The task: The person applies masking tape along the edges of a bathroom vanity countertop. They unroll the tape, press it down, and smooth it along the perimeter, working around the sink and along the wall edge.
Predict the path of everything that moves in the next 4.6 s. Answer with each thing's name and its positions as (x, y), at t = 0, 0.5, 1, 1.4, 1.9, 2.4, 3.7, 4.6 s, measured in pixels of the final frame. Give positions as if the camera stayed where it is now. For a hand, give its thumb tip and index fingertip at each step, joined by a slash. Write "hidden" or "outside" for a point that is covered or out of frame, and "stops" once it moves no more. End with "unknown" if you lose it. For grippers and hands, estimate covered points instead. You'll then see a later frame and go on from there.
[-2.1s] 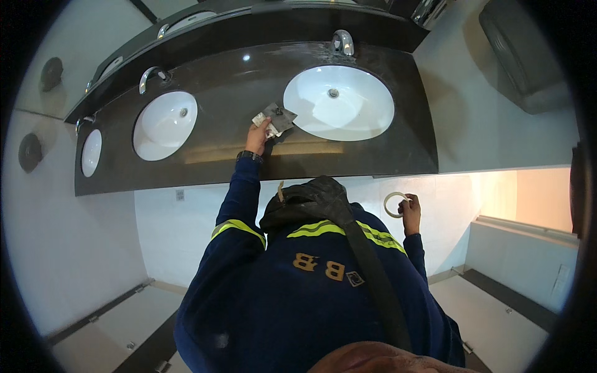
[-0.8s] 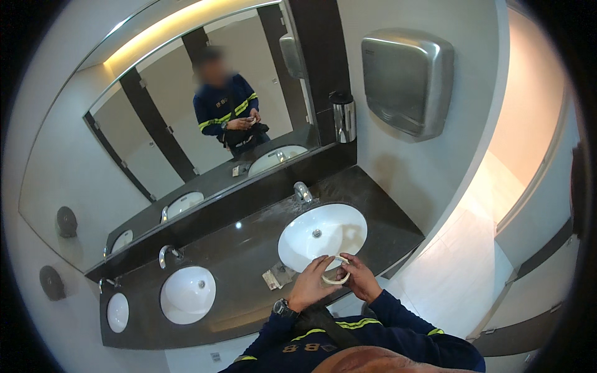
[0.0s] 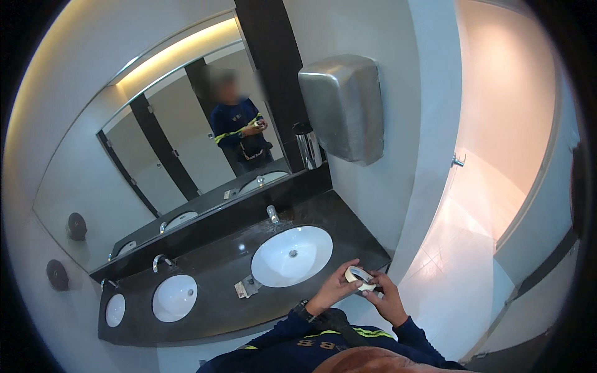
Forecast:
roll of cream masking tape: (361, 279) (376, 266) (389, 284) (388, 316) (381, 320) (381, 320) (368, 335) (420, 277)
left hand: (359, 283)/(358, 260) (386, 267)/(385, 249) (394, 267)/(390, 250) (409, 313)/(408, 303) (349, 279)/(349, 263) (324, 279)/(321, 253) (350, 297)/(366, 280) (414, 281)/(417, 260)
right hand: (362, 294)/(369, 283) (406, 269)/(401, 262) (411, 263)/(407, 260) (403, 285)/(397, 283) (407, 364)/(407, 366) (365, 340)/(363, 340) (361, 342)/(365, 343) (416, 291)/(416, 290)

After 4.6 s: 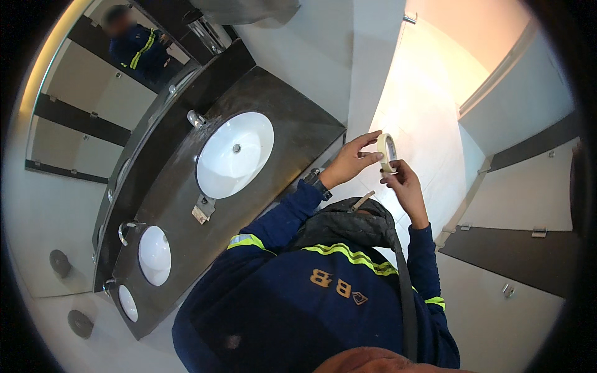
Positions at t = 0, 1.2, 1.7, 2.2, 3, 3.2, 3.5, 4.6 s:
roll of cream masking tape: (387, 153) (331, 101) (338, 108) (338, 124) (327, 118) (335, 126) (349, 134) (347, 129)
left hand: (381, 158)/(379, 132) (331, 113)/(325, 85) (322, 99)/(327, 89) (323, 115)/(332, 111) (311, 97)/(312, 99) (303, 90)/(301, 90) (297, 89)/(295, 90) (255, 71)/(249, 69)
right hand: (386, 170)/(385, 168) (333, 118)/(342, 120) (346, 116)/(352, 117) (348, 109)/(350, 115) (334, 130)/(334, 128) (341, 141)/(347, 142) (354, 149)/(361, 158) (344, 143)/(350, 144)

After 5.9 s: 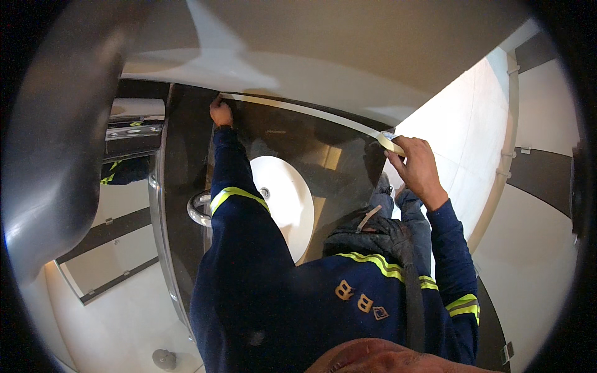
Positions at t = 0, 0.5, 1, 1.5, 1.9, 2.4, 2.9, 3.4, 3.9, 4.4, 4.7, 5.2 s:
roll of cream masking tape: (393, 144) (393, 144) (389, 147) (388, 147) (387, 147) (387, 174) (393, 149) (394, 146) stops
right hand: (389, 153)/(394, 146) (390, 153)/(395, 145) (386, 159)/(392, 149) (386, 158)/(392, 150) (384, 161)/(391, 150) (384, 193)/(387, 180) (390, 162)/(395, 151) (391, 157)/(396, 146) (390, 157)/(396, 146) (389, 157)/(395, 147) (390, 156)/(396, 145) (391, 153)/(396, 141)

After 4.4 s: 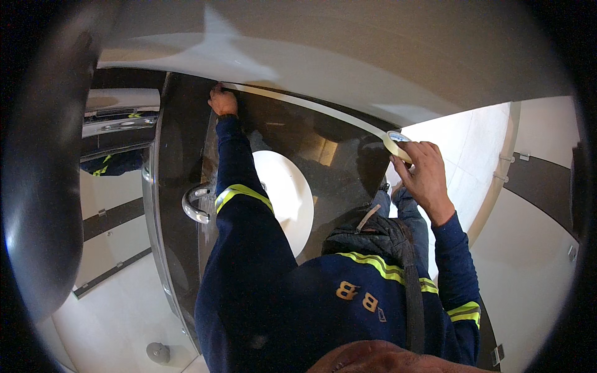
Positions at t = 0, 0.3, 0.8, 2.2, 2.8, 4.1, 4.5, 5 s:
roll of cream masking tape: (399, 146) (400, 145) (400, 144) (407, 137) (407, 136) (407, 139) (407, 136) (413, 142)
left hand: (225, 92)/(221, 84) (225, 92)/(219, 84) (223, 92)/(218, 84) (217, 97)/(215, 83) (217, 98)/(214, 84) (218, 103)/(214, 88) stops
right hand: (394, 158)/(401, 148) (396, 157)/(402, 146) (396, 154)/(403, 142) (404, 136)/(410, 138) (406, 135)/(411, 140) (404, 137)/(410, 143) (404, 136)/(411, 142) (400, 136)/(406, 141)

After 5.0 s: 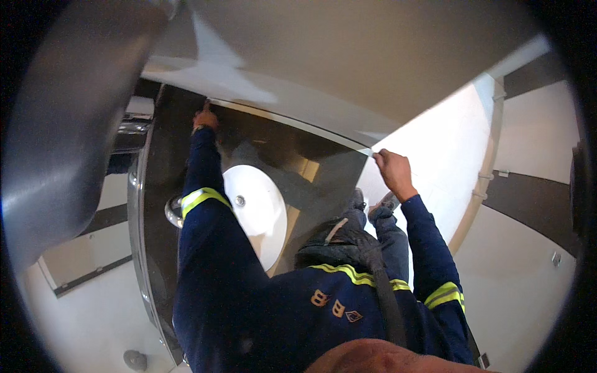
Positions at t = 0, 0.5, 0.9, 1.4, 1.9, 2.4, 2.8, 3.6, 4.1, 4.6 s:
roll of cream masking tape: (378, 156) (368, 150) (352, 148) (356, 153) (360, 156) (366, 159) (370, 159) (352, 156) (346, 150) (343, 147)
left hand: (195, 117)/(191, 105) (353, 153)/(337, 139) (348, 146)/(333, 143) (340, 148)/(328, 145) (341, 147)/(327, 144) (340, 144)/(330, 143) (340, 141)/(334, 138) (336, 138)/(332, 135) (336, 137)/(331, 135) (337, 137)/(327, 132)
right hand: (365, 150)/(371, 155) (364, 148)/(364, 152) (350, 149)/(352, 145) (356, 158)/(355, 147) (358, 161)/(356, 151) (365, 167)/(362, 153) (370, 170)/(369, 151) (357, 153)/(349, 150) (349, 149)/(341, 145) (347, 148)/(339, 142)

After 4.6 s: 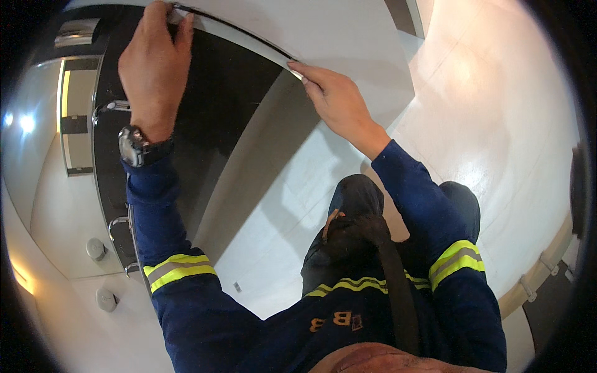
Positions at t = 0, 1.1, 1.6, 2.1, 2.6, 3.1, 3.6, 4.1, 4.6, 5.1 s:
roll of cream masking tape: (300, 74) (314, 78) (318, 76) (314, 78) (289, 110) (288, 77) hidden hidden (167, 97) (163, 89)
left hand: (190, 15)/(169, 8) (272, 99)/(297, 62) (280, 94)/(306, 58) (283, 91)/(305, 58) (282, 94)/(285, 66) (282, 131)/(291, 94) unknown
right hand: (308, 79)/(292, 63) (310, 80)/(305, 65) (315, 76)/(319, 67) (308, 73)/(310, 70) (290, 114)/(291, 111) (263, 95)/(280, 25) unknown

